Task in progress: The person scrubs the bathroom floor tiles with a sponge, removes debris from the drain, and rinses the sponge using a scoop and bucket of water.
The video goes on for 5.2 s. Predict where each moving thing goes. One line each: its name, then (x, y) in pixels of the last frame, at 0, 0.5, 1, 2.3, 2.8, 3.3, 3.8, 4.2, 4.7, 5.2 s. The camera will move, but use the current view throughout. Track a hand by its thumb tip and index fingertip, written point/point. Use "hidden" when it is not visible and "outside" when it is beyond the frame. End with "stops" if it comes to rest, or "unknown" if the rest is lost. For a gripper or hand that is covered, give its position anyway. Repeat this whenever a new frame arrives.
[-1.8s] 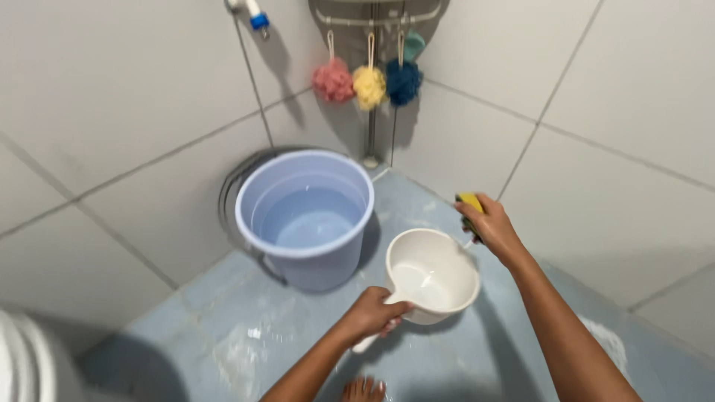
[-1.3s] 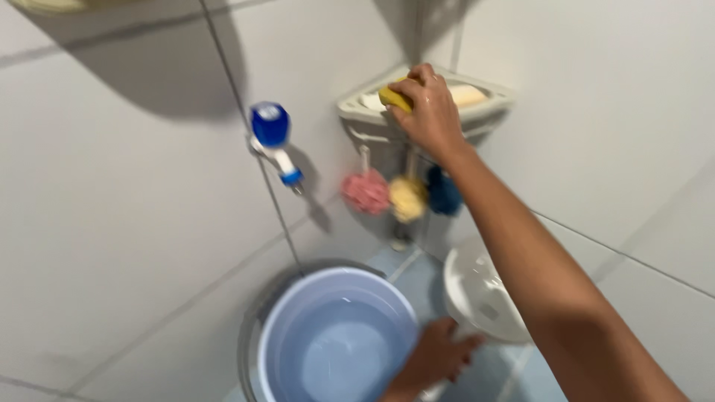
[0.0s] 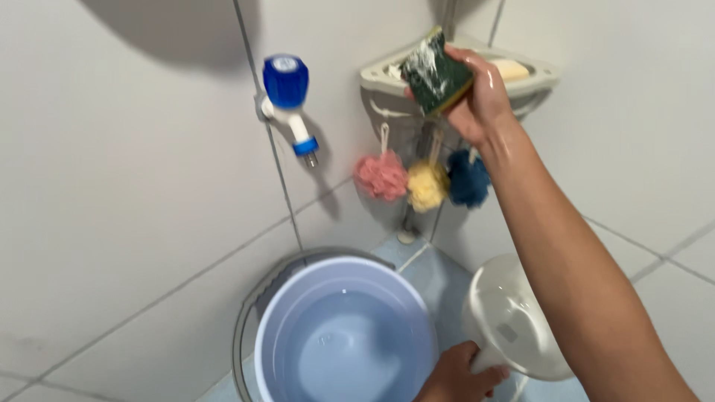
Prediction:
white plastic water scoop: (516, 319) outside outside outside stops
yellow and green sponge: (436, 74) (498, 308) outside outside outside outside outside outside outside outside
left hand: (503, 373)/(493, 367) outside outside outside outside outside outside outside outside outside
right hand: (454, 49)/(428, 52) (520, 285)/(477, 280) outside outside outside unknown

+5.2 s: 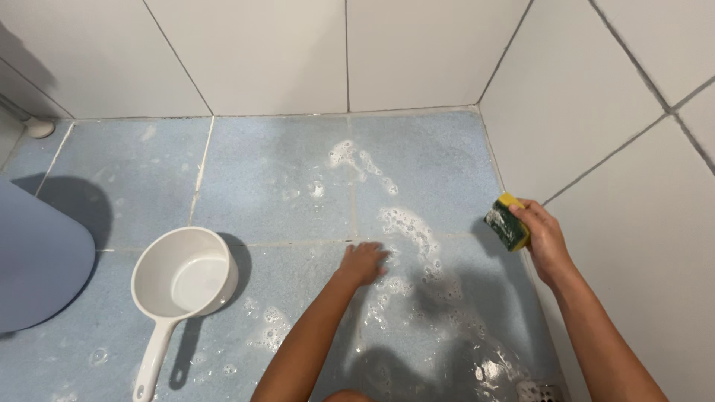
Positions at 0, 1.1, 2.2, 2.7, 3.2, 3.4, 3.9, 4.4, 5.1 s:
white plastic water scoop: (184, 278) (184, 278) (184, 278) (169, 281) (153, 288) (156, 281) (154, 278) (161, 273) (171, 266)
yellow and green sponge: (507, 222) (466, 241) (285, 255) (199, 265) (199, 263) (205, 294) (201, 276) (195, 244) hidden
left hand: (388, 271)/(390, 252) (365, 293)/(343, 291) (207, 295)/(156, 293) (178, 312)/(147, 307) (179, 322)/(127, 306) (181, 311)/(130, 300) (180, 302)/(128, 283) (182, 289)/(130, 270) (180, 281)/(138, 258)
right hand: (513, 208)/(504, 208) (469, 224)/(460, 226) (283, 238)/(277, 241) (195, 279)/(196, 260) (209, 263)/(190, 257) (202, 296)/(202, 288) (209, 275)/(197, 267) (209, 254)/(192, 249) (209, 245)/(198, 241)

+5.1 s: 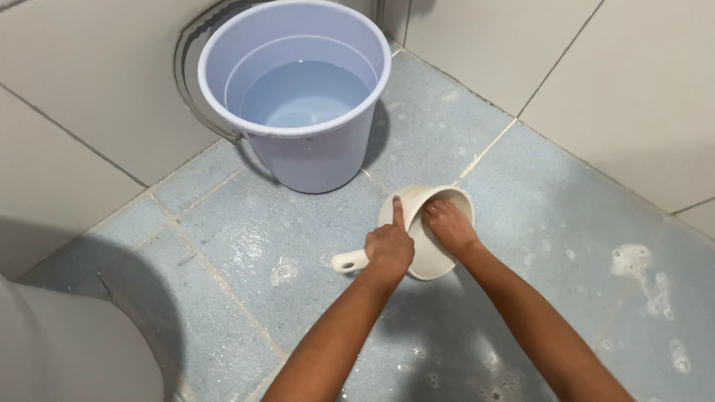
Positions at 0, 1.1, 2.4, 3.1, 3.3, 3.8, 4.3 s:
white plastic water scoop: (423, 231) (426, 226) (430, 240) (426, 241) (429, 239) (422, 238) (398, 249)
yellow and green sponge: hidden (417, 261) hidden hidden hidden (412, 280) (473, 226)
left hand: (403, 240)/(390, 197) (411, 242)/(394, 195) (392, 272)/(402, 224) (399, 277)/(391, 228) (402, 274)/(393, 225) (398, 275)/(384, 225) (372, 271)/(365, 259)
right hand: (433, 225)/(427, 215) (409, 251)/(406, 247) (414, 257)/(415, 248) (416, 262)/(414, 250) (405, 267)/(402, 250) (414, 290)/(409, 271) (475, 238)/(477, 221)

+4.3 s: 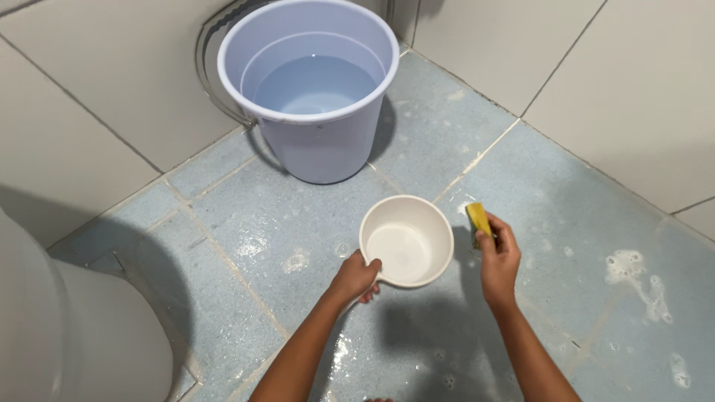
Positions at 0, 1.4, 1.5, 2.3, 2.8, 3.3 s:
white plastic water scoop: (404, 242) (403, 266) (403, 267) (405, 271) (414, 278) (410, 276)
yellow and green sponge: (478, 222) (396, 293) (392, 297) (415, 298) hidden hidden
left hand: (378, 263)/(371, 253) (366, 279)/(353, 245) (364, 279)/(354, 243) (366, 278)/(363, 237) (370, 274)/(375, 236) (365, 271)/(373, 232)
right hand: (480, 233)/(482, 218) (383, 288)/(379, 278) (400, 293)/(398, 288) (412, 296)/(413, 287) (424, 292)/(428, 284) (417, 293)/(419, 280)

